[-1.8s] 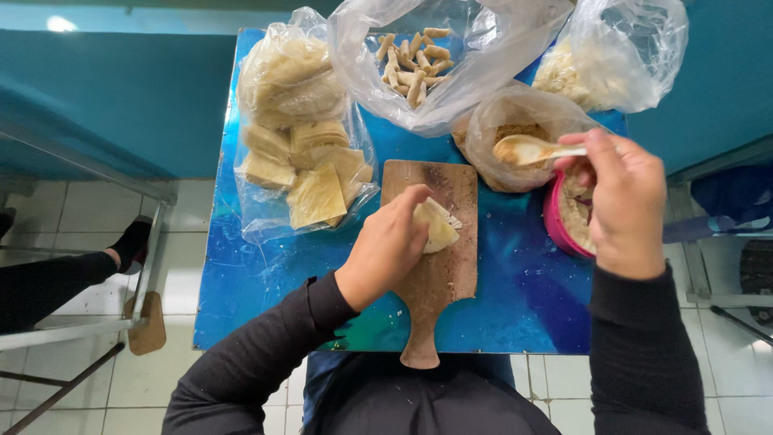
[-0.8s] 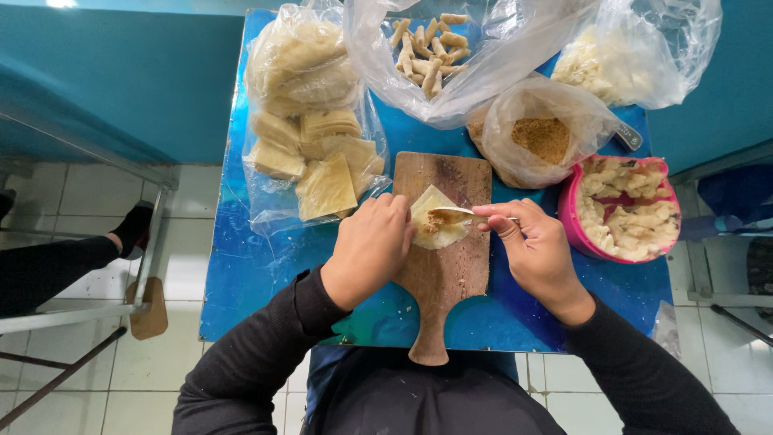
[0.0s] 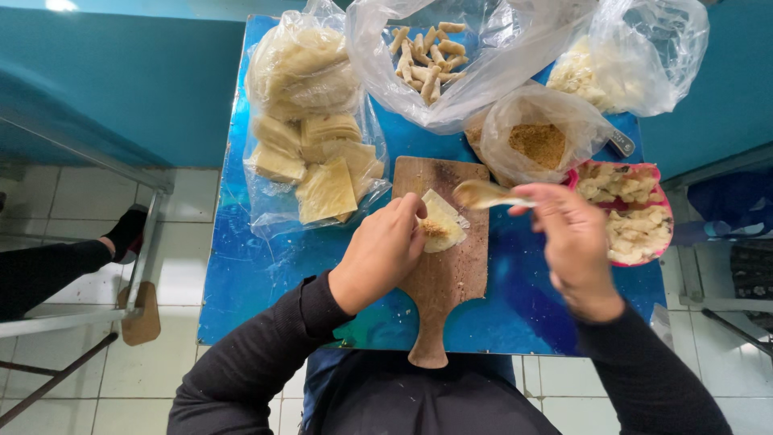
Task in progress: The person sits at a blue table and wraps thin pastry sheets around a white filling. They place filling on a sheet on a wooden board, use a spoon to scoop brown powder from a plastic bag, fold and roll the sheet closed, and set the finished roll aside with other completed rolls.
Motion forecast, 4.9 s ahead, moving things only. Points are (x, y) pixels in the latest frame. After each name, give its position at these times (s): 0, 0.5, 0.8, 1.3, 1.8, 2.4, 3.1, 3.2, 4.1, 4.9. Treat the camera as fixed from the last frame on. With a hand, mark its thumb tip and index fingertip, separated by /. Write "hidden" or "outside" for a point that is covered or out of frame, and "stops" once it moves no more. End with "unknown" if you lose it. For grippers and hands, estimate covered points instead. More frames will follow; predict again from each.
cream plastic spoon: (493, 197) (555, 158) stops
thin pastry sheet: (438, 222) (441, 223) (440, 221) (437, 220) (436, 226) (436, 215) (434, 208) (433, 207) (432, 202) (420, 189)
left hand: (418, 228)/(418, 213) (430, 223)/(432, 206) (430, 233)/(434, 210) (427, 238)/(439, 222) (425, 236)/(430, 235) (430, 228)/(428, 228) (424, 229)/(425, 224) (421, 223)/(423, 223) (420, 216)/(423, 212) (414, 211)/(415, 177)
right hand: (540, 194)/(521, 190) (489, 209)/(495, 204) (454, 237)/(465, 232) (453, 227)/(457, 217) (478, 228)/(469, 219) (446, 232)/(449, 227) (444, 228)/(442, 222) (442, 220)/(439, 217) (441, 210)/(438, 208) (448, 205)/(428, 183)

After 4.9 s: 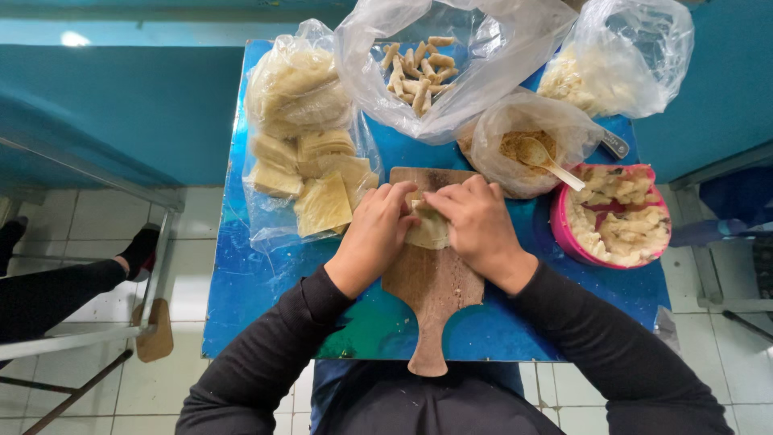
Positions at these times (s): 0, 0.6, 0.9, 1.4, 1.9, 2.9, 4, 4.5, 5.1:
cream plastic spoon: (547, 162) (552, 163) (542, 155) (538, 143) (567, 139) (513, 182) (549, 164) stops
thin pastry sheet: (419, 198) (432, 102) hidden hidden hidden hidden hidden hidden hidden
thin pastry sheet: (429, 230) (429, 230) (429, 230) (434, 226) (434, 227) (433, 227) (436, 225) (430, 221) (431, 213)
left hand: (414, 221)/(414, 187) (436, 108)/(432, 99) (434, 189)/(417, 174) (412, 229)/(402, 224) (417, 228)/(409, 214) (418, 225)/(414, 208) (427, 235)/(429, 206) (424, 236)/(430, 230) (429, 228)/(425, 225)
right hand: (448, 214)/(426, 193) (539, 192)/(558, 154) (548, 162)/(555, 148) (533, 143)/(536, 133) (616, 124)/(598, 125) (524, 199)/(516, 189) (464, 221)/(460, 205) (444, 234)/(446, 221) (444, 226)/(449, 225)

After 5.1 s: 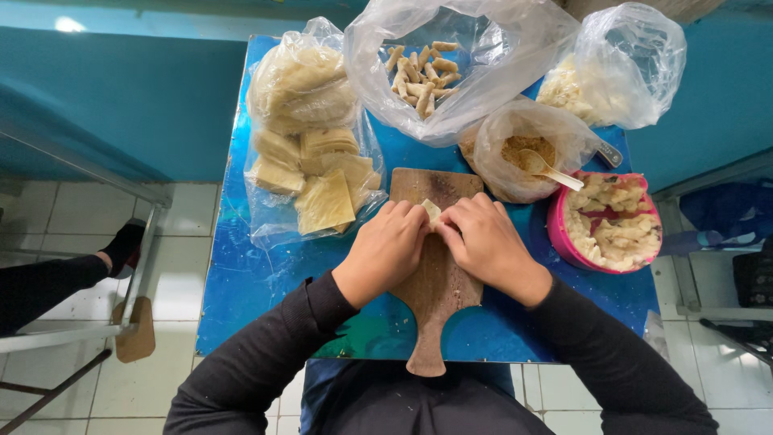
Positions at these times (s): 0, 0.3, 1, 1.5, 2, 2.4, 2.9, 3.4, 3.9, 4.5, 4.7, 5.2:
wooden paddle cutting board: (434, 256) (434, 256) (436, 272) stops
small stack of pastry sheets: (325, 203) (325, 203) (325, 203) (325, 203) (325, 203) (325, 203) (336, 211) (415, 215) (435, 217) (432, 219) (405, 201) (429, 211)
thin pastry sheet: hidden hidden hidden hidden hidden hidden hidden hidden hidden (481, 186) (465, 185) hidden
left hand: (426, 230)/(422, 227) (420, 225)/(417, 218) (424, 234)/(419, 230) (419, 231)/(423, 229) (419, 222)/(420, 219) (360, 212)/(376, 200) (324, 216)/(337, 198) (409, 198)/(414, 205) (430, 246)/(441, 208) (416, 227)/(424, 210) (396, 217)/(400, 198) (418, 233)/(428, 208)
right hand: (440, 228)/(445, 228) (436, 222)/(451, 217) (441, 233)/(444, 230) (442, 230)/(438, 227) (437, 220)/(434, 216) (440, 220)/(431, 203) (454, 115)/(459, 82) (439, 228)/(447, 218) (443, 239)/(440, 228) (507, 187)/(495, 185) (473, 205)/(473, 199) (440, 246)/(444, 227)

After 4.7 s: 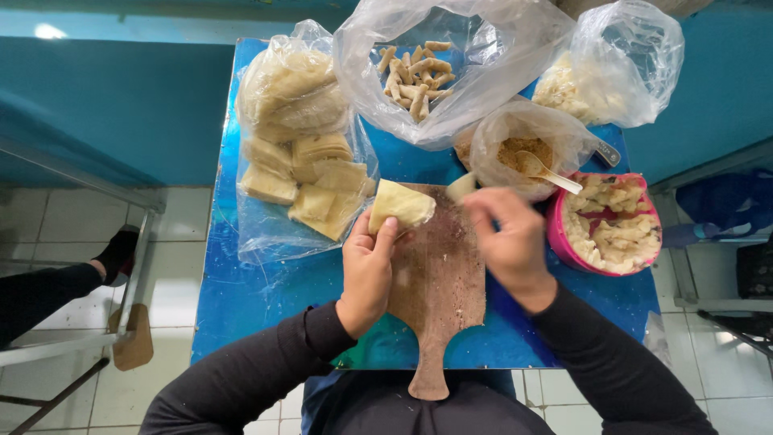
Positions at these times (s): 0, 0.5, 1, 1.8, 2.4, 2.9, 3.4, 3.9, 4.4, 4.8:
small stack of pastry sheets: (401, 207) (426, 218) (430, 221) (387, 211) (396, 211) (431, 231) (452, 251) (455, 272) (439, 240) (439, 241)
thin pastry sheet: (461, 188) hidden hidden (441, 217) stops
left hand: (392, 221)/(396, 201) (415, 237)/(425, 211) (428, 247)/(432, 213) (373, 220)/(384, 199) (380, 221)/(393, 199) (428, 251)/(435, 225) (429, 250)/(436, 235) (441, 266)/(442, 230) (430, 250)/(427, 215) (425, 251)/(423, 221)
right hand: (470, 206)/(470, 201) (437, 249)/(441, 230) (446, 248)/(439, 233) (465, 226)/(466, 217) (429, 272)/(441, 250) (456, 232)/(457, 224) (499, 211)/(505, 189) (482, 235)/(457, 234) (450, 236)/(455, 227) (447, 238)/(462, 223)

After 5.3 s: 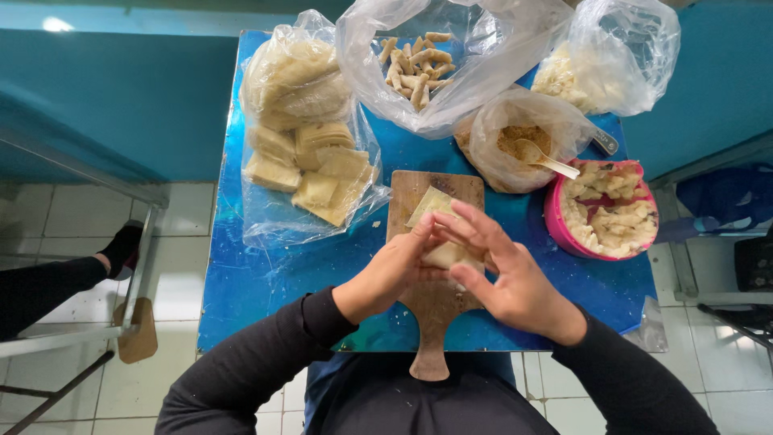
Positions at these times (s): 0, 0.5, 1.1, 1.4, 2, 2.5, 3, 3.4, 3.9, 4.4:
small stack of pastry sheets: (448, 253) (450, 248) (446, 234) stops
left hand: (425, 220)/(462, 240) (446, 255)/(447, 207) (431, 239)/(423, 200) (436, 246)/(421, 202) (440, 289)/(425, 194) (441, 291)/(430, 196) (442, 290)/(430, 197) (428, 250)/(422, 202) stops
right hand: (465, 261)/(461, 204) (466, 253)/(463, 234) (451, 244)/(453, 231) (456, 252)/(461, 231) (600, 275)/(603, 255) (593, 271)/(605, 255) (595, 272)/(607, 254) (549, 280)/(530, 249) (507, 247)/(469, 225) (484, 204)/(437, 190)

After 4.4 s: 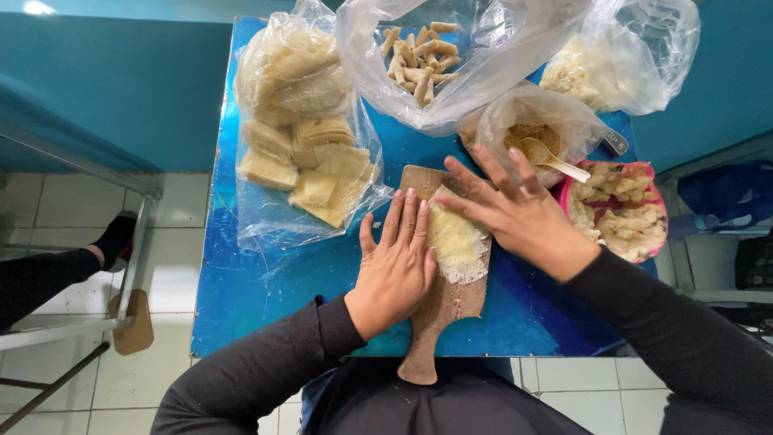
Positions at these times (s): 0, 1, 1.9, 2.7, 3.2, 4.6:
small stack of pastry sheets: (457, 236) (457, 236) (457, 236) (457, 236) (457, 236) (442, 230)
left hand: (430, 251)/(421, 202) (426, 253)/(417, 201) (427, 249)/(418, 198) (424, 250)/(415, 199) (421, 249)/(413, 198) (404, 251)/(418, 248)
right hand: (487, 202)/(439, 187) (486, 216)/(440, 193) (480, 200)/(436, 179) (501, 226)/(452, 203) (479, 208)/(435, 185) (492, 271)/(455, 251)

